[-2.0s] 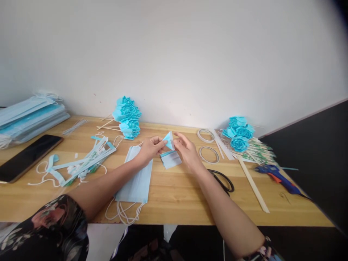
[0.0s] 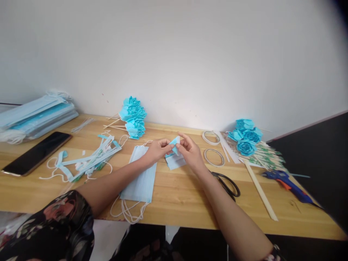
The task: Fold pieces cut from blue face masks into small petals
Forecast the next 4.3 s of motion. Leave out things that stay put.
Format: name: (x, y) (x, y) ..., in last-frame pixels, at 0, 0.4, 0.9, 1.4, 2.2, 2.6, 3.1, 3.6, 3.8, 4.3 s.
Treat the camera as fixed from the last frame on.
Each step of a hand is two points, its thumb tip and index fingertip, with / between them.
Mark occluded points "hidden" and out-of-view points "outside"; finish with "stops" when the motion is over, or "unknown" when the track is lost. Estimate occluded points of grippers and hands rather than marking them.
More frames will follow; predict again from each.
small folded blue mask piece: (175, 143) (177, 152) (174, 142) (176, 142) (176, 145) (178, 150) (175, 142) (173, 139) stops
left hand: (177, 145)/(171, 150) (180, 153)/(173, 155) (175, 142)/(169, 147) (174, 141)/(170, 147) (177, 146)/(171, 150) (178, 150)/(173, 155) (176, 144)/(170, 149) (172, 139)/(168, 145) (172, 140)/(167, 145) (175, 141)/(170, 146)
right hand: (177, 145)/(177, 133) (183, 140)/(185, 130) (181, 140)/(177, 138) (178, 143)/(179, 148) (180, 142)/(179, 148) (181, 140)/(181, 146) (175, 145)/(178, 149) (180, 144)/(179, 133) (177, 147)/(173, 142) (176, 145)/(175, 146)

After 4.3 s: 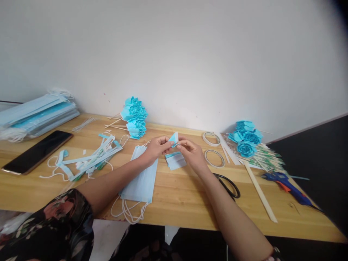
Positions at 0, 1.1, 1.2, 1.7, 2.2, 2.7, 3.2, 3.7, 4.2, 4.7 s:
small folded blue mask piece: (174, 140) (175, 140) (176, 140) (176, 144) (175, 147) (174, 150) (173, 146) stops
left hand: (176, 142)/(171, 147) (177, 143)/(171, 148) (177, 143)/(172, 148) (178, 147)/(171, 151) (179, 150)/(172, 153) (180, 151)/(172, 154) (178, 147)/(172, 151) (178, 146)/(172, 150) (176, 143)/(171, 147) (176, 143)/(170, 148)
right hand: (177, 146)/(176, 146) (177, 146)/(177, 144) (178, 145)/(177, 145) (177, 146)/(176, 144) (179, 146)/(179, 146) (179, 146)/(178, 145) (181, 146)/(173, 144) (182, 146)/(173, 145) (184, 141)/(180, 139) (179, 145)/(179, 148)

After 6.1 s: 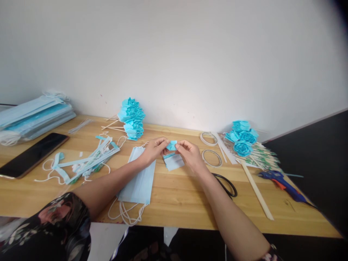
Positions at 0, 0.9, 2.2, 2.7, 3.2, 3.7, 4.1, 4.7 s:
left hand: (171, 140)/(169, 148) (173, 142)/(168, 146) (172, 141)/(169, 147) (174, 145)/(170, 149) (173, 145)/(168, 148) (174, 146)/(169, 150) (175, 147)/(170, 150) (176, 149)/(170, 153)
right hand: (176, 145)/(176, 149) (177, 144)/(176, 148) (176, 145)/(177, 149) (176, 145)/(177, 150) (213, 145)/(208, 143) (206, 172)/(203, 171) (208, 172)/(205, 172) (208, 161)/(206, 160)

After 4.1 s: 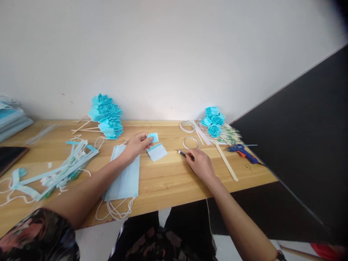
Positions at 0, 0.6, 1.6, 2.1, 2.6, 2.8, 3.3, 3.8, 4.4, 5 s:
small folded blue mask piece: (153, 138) (155, 141) (155, 142) (154, 142) (153, 140) (154, 140) (152, 141) (155, 145) (156, 137) (156, 140)
right hand: (189, 155)/(186, 156) (187, 146)/(185, 145) (162, 140)/(156, 139) (161, 141)/(156, 139) (161, 141)/(155, 140) (160, 142)/(155, 141) (160, 144)/(154, 141) (157, 144)/(154, 134) (160, 140)/(158, 131) (161, 138)/(159, 132)

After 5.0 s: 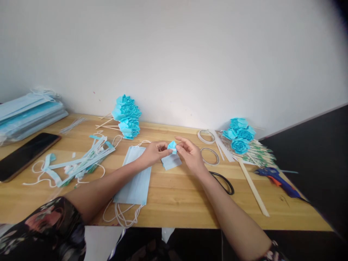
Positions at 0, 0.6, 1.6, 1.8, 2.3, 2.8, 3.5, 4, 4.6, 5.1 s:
small white tape piece: hidden hidden hidden hidden (195, 157) (175, 147) (171, 152) (171, 154) (170, 150) (170, 149)
left hand: (174, 151)/(167, 154) (174, 154)/(168, 158) (172, 148)/(168, 155) (172, 148)/(168, 155) (172, 147)/(168, 156) (173, 145)/(169, 155) (171, 150)/(167, 156) (170, 149)/(166, 157) (169, 147)/(166, 157) (168, 145)/(165, 155)
right hand: (178, 146)/(176, 139) (176, 148)/(174, 139) (198, 164)/(195, 163) (198, 163)/(195, 164) (199, 158)/(196, 158) (186, 134)/(181, 131) (180, 143)/(177, 143) (179, 146)/(174, 144) stops

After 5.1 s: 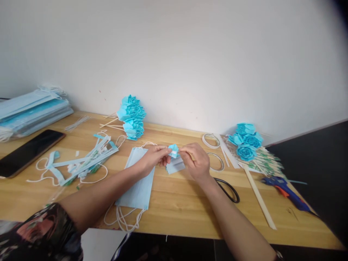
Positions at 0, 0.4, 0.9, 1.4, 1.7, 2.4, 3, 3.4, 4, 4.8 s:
small folded blue mask piece: (173, 151) (171, 143) (171, 146) (168, 141) (171, 144) (173, 150) (174, 151) (174, 151) (173, 151) (170, 150)
small white tape piece: (174, 153) (171, 145) (172, 148) (169, 142) (172, 147) hidden hidden hidden hidden hidden
left hand: (173, 149)/(169, 159) (170, 144)/(172, 148) (171, 147)/(171, 152) (167, 141)/(169, 146) (171, 146)/(174, 151) (172, 150)/(170, 158) (171, 151)/(170, 159) (171, 152)/(168, 160) (170, 152)/(168, 160) (174, 152)/(167, 157)

